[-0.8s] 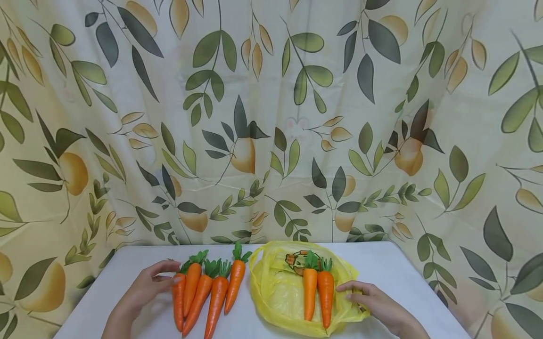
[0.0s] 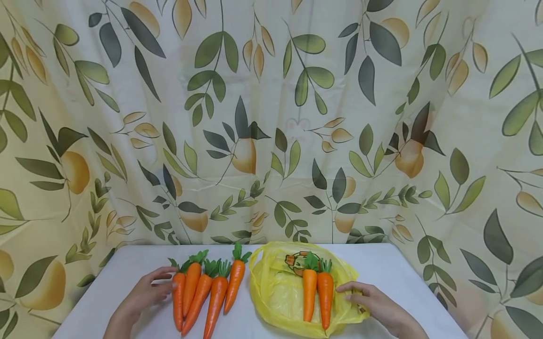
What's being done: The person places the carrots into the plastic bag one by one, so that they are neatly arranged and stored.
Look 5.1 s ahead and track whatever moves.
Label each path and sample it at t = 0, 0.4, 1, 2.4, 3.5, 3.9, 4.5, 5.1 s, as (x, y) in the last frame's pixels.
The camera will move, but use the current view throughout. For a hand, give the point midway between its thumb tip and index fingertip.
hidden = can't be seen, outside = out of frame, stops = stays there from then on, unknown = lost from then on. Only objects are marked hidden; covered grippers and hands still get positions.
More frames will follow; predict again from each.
orange carrot with green leaves: (178, 298) (178, 298) (178, 298) (180, 297) (176, 293) (177, 292) (183, 287) (195, 287)
left hand: (187, 276) (188, 278) (190, 282) (195, 281) (192, 276) (193, 275) (197, 270) (211, 268)

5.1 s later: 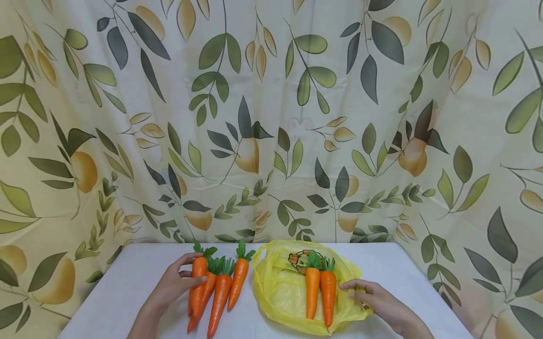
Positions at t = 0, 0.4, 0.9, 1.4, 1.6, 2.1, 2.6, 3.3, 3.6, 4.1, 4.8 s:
orange carrot with green leaves: (199, 282) (207, 279) (219, 275) (233, 270) (239, 267) (254, 265) (267, 270) (281, 275) (284, 279) (290, 278) (296, 281)
left hand: (215, 266) (223, 263) (236, 259) (249, 253) (255, 249) (269, 250) (283, 253) (297, 260) (300, 264) (303, 264) (309, 266)

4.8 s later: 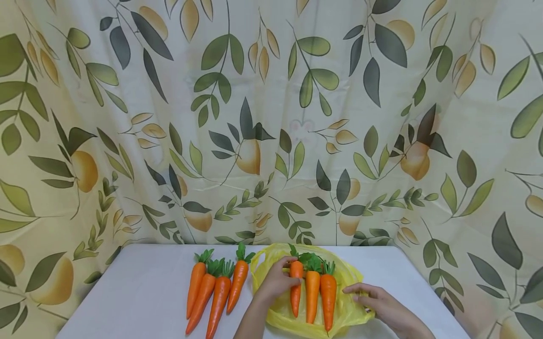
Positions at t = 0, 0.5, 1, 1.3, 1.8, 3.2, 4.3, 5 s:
left hand: (309, 269) (310, 275) (312, 276) (312, 275) (313, 277) (310, 275) (293, 263) (272, 262)

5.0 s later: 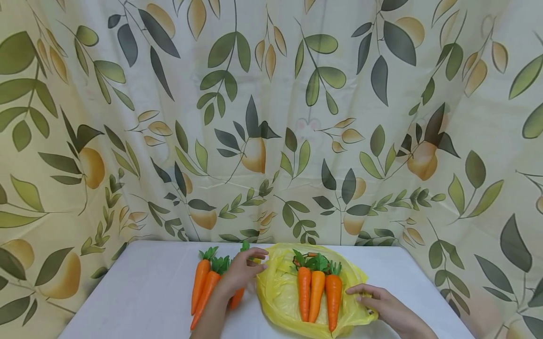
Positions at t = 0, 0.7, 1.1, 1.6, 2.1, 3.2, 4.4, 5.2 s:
left hand: (277, 261) (255, 260) (240, 261) (223, 260) (215, 263) (214, 269) (215, 271) (210, 262)

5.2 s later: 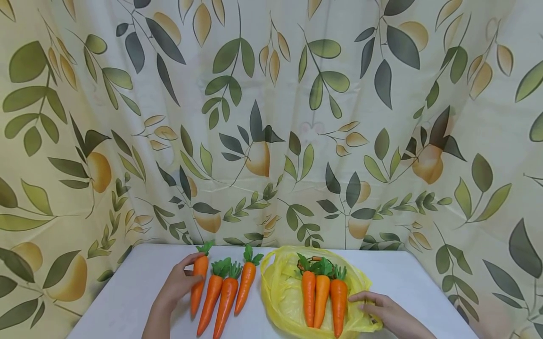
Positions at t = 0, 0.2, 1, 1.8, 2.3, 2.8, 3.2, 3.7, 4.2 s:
orange carrot with green leaves: (199, 281) (202, 278) (223, 276) (245, 278) (258, 273) (275, 273) (287, 277) (293, 281) (297, 284)
left hand: (214, 265) (217, 264) (241, 261) (262, 263) (275, 258) (292, 259) (302, 263) (306, 266) (310, 268)

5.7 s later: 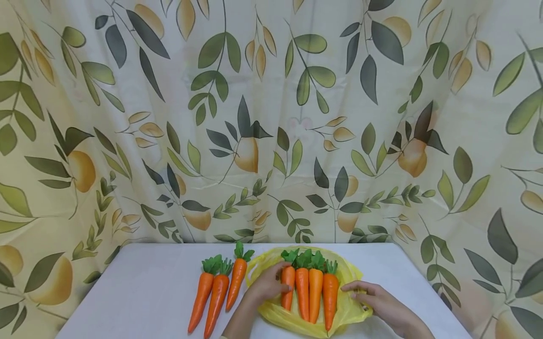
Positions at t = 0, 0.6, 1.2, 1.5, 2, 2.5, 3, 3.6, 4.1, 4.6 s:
left hand: (301, 275) (299, 273) (297, 271) (296, 270) (288, 268) (278, 267) (267, 267) (247, 267) (233, 267) (216, 265)

